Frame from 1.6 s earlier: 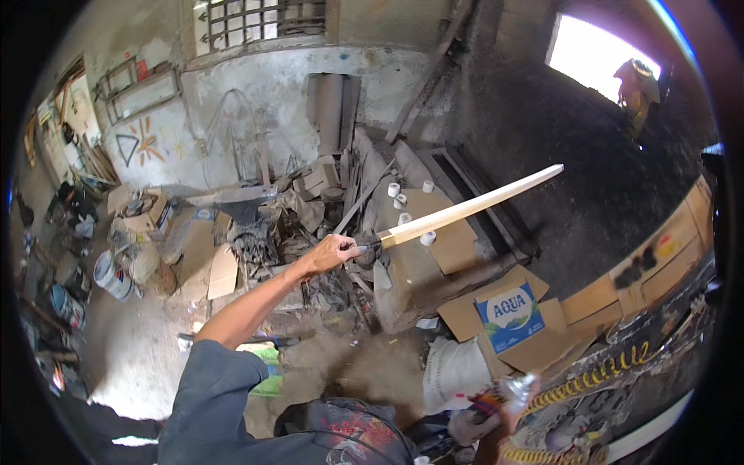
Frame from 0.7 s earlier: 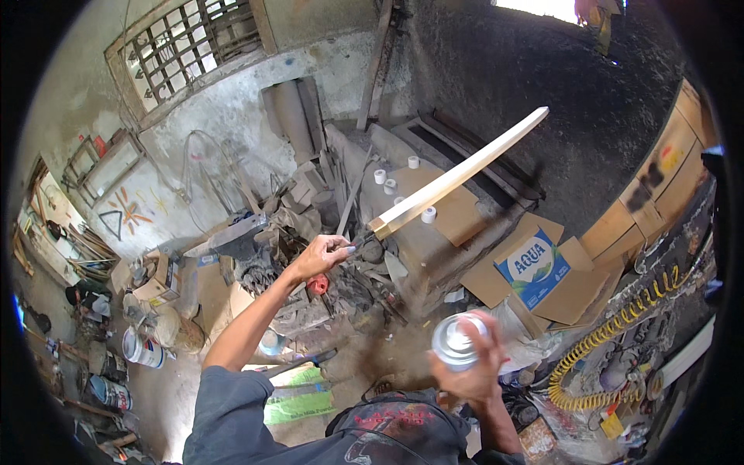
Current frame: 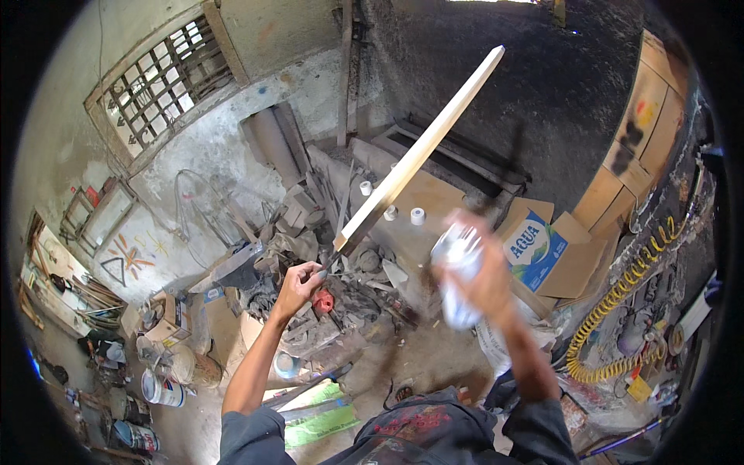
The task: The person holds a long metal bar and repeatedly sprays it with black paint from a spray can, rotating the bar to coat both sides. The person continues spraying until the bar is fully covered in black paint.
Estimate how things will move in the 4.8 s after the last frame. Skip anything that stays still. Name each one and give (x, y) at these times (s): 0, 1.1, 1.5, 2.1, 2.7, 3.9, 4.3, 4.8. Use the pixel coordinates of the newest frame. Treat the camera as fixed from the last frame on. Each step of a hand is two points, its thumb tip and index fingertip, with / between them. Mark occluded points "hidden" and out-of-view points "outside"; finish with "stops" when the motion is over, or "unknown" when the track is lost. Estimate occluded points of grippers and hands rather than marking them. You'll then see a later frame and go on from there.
long curved bar: (418, 153) (392, 161) (379, 171) (362, 122) (355, 99) (350, 80) (343, 75) (340, 70)
white spray paint can: (460, 277) (561, 137) (572, 46) (605, 231) (505, 221) (532, 163) (521, 259) (456, 359)
left hand: (323, 276)/(324, 279) (295, 331)/(297, 332) (283, 362)/(284, 359) (334, 293)/(329, 297) (388, 248)/(387, 258) (386, 274)/(384, 279) (359, 264)/(360, 272) (352, 270)/(355, 275)
right hand: (444, 259)/(462, 214) (557, 98)/(563, 76) (565, 8)/(570, 2) (652, 174)/(643, 153) (478, 212)/(500, 132) (495, 154)/(515, 18) (494, 304)/(498, 247) (464, 354)/(464, 311)

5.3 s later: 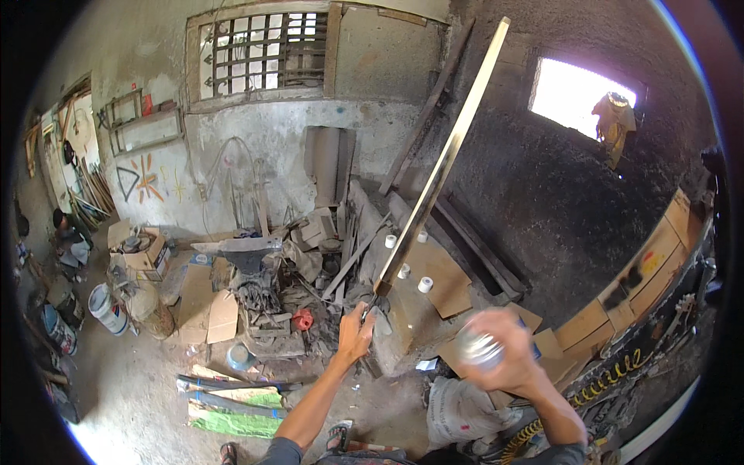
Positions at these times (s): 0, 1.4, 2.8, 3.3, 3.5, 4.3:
long curved bar: (448, 157) (425, 181) (431, 222) (424, 225) (420, 221) (409, 217)
white spray paint can: (481, 349) (600, 93) (415, 360) (422, 359) (422, 367) (492, 291)
left hand: (376, 311)/(369, 310) (336, 363)/(332, 365) (316, 286)/(315, 285) (326, 281)/(324, 282) (320, 283)/(319, 282) (278, 299)/(281, 295)
right hand: (483, 345)/(501, 296) (592, 73)/(598, 43) (446, 341)/(469, 306) (410, 365)/(434, 331) (417, 357)/(446, 321) (499, 271)/(518, 250)

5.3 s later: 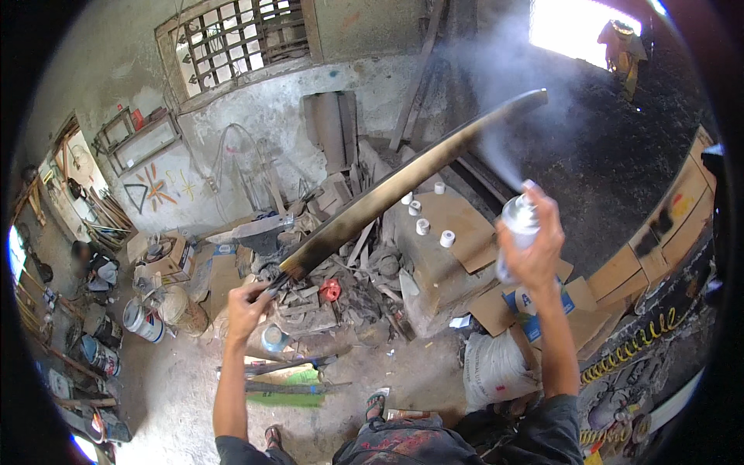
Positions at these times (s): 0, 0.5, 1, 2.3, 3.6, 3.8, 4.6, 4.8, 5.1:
long curved bar: (407, 178) (428, 160) (413, 174) (401, 157) (406, 149) (409, 131) (476, 130) (470, 126) (449, 120)
white spray paint can: (516, 236) (475, 256) (638, 160) (486, 363) (521, 333) (473, 376) (465, 415) (482, 414) (476, 410)
left hand: (269, 293)/(271, 290) (315, 278)/(316, 272) (257, 315)/(259, 314) (344, 315)/(341, 309) (306, 236)/(304, 244) (309, 241)/(310, 243) (473, 282)/(472, 291) (472, 278)/(470, 286) (461, 276)/(462, 284)
right hand: (505, 226)/(529, 188) (462, 246)/(480, 204) (649, 136)/(658, 123) (559, 318)/(535, 295) (536, 336)/(511, 303) (541, 334)/(519, 297) (434, 411)/(489, 400) (448, 410)/(506, 405) (460, 406)/(521, 394)

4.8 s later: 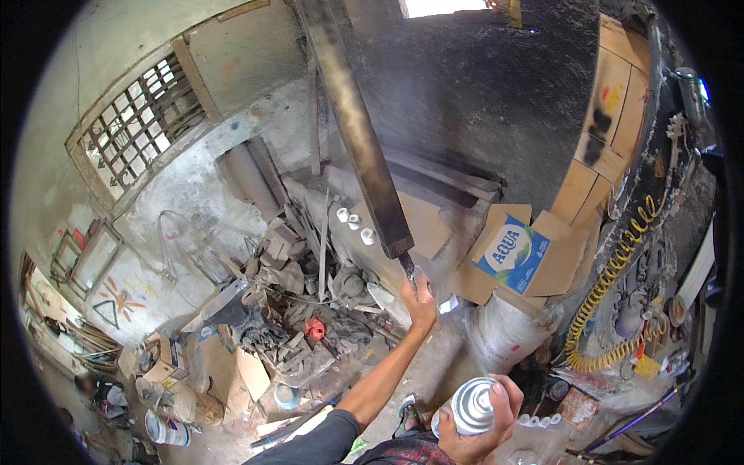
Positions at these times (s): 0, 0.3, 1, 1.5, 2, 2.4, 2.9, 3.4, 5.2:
long curved bar: (353, 126) (330, 130) (337, 196) (312, 204) (322, 211) (330, 208) (331, 194) (326, 206) (334, 210)
white spray paint can: (470, 409) (465, 405) (395, 364) (388, 389) (391, 259) (391, 273) (391, 254) (335, 378) (365, 314)
left hand: (419, 270)/(422, 278) (407, 273)/(413, 280) (288, 322)/(291, 339) (270, 325)/(273, 334) (261, 348)/(262, 347) (258, 354)/(261, 358) (255, 362)/(259, 363) (264, 375)/(267, 371) (304, 401)/(308, 407)
right hand: (437, 415)/(489, 395) (450, 406)/(507, 372) (395, 385)/(372, 357) (383, 402)/(373, 365) (371, 231)/(387, 188) (370, 268)/(386, 229) (372, 264)/(370, 209) (333, 401)/(289, 377) (360, 314)/(338, 264)

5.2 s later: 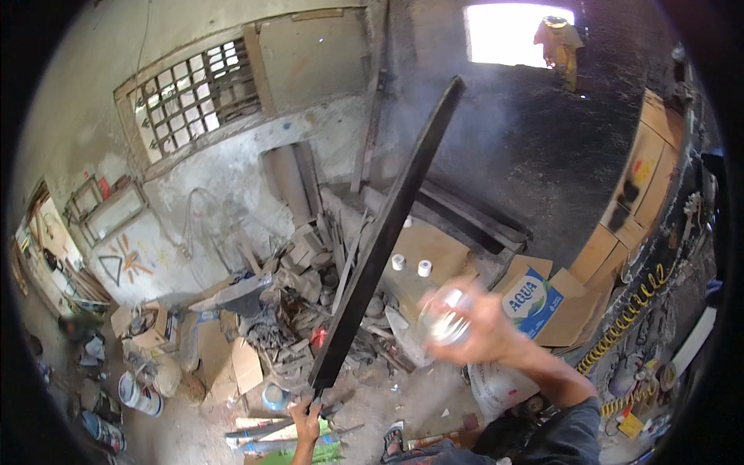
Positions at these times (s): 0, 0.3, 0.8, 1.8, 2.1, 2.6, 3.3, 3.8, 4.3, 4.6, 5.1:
long curved bar: (388, 230) (380, 233) (374, 228) (369, 234) (364, 227) (369, 230) (379, 204) (367, 190) (371, 165) (379, 164) (372, 169)
white spray paint can: (449, 319) (509, 144) (533, 199) (545, 73) (532, 52) (487, 146) (429, 317) (463, 312) (522, 345) (424, 374) (596, 60)
left hand: (318, 403)/(319, 409) (309, 412)/(310, 417) (323, 411)/(328, 420) (316, 418)/(321, 428) (318, 415)/(324, 425) (318, 411)/(324, 421) (344, 379)/(348, 383) (368, 345)/(375, 350) (373, 343)/(377, 344) (361, 347)/(362, 347) (342, 372)/(348, 375)
right hand: (438, 320)/(441, 274) (501, 129)/(504, 101) (511, 170)/(506, 132) (516, 35)/(517, 8) (513, 20)/(522, 2) (458, 122)/(465, 89) (420, 331)/(412, 286) (443, 332)/(464, 280) (511, 327)/(541, 283) (425, 390)/(388, 355) (632, 42)/(603, 26)

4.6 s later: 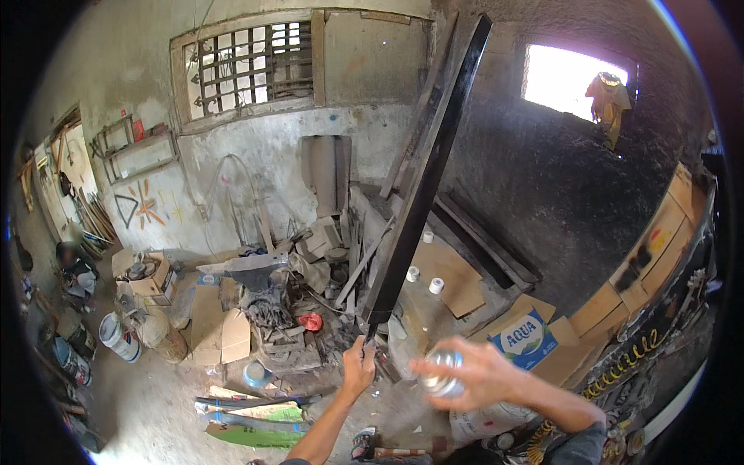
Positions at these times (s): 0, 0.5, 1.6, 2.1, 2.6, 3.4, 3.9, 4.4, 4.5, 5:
long curved bar: (430, 177) (421, 180) (444, 216) (441, 213) (435, 206) (419, 222) (437, 229) (443, 203) (440, 201) (397, 257)
white spray paint can: (443, 374) (641, 133) (495, 329) (473, 350) (437, 371) (556, 158) (639, 169) (579, 350) (592, 335) (528, 388)
left hand: (371, 343)/(371, 344) (346, 363)/(350, 368) (354, 307)/(352, 316) (362, 307)/(359, 315) (352, 315)/(354, 323) (309, 380)/(312, 383) (333, 401)/(339, 393) (382, 356)/(386, 369) (384, 359)/(386, 368) (313, 381)/(306, 381)
right hand: (438, 390)/(417, 350) (674, 125)/(654, 104) (482, 327)/(507, 290) (444, 361)/(467, 319) (426, 378)/(434, 337) (552, 128)/(558, 109) (673, 153)/(648, 139) (646, 267)/(626, 255) (644, 285)/(622, 260) (536, 389)/(512, 378)

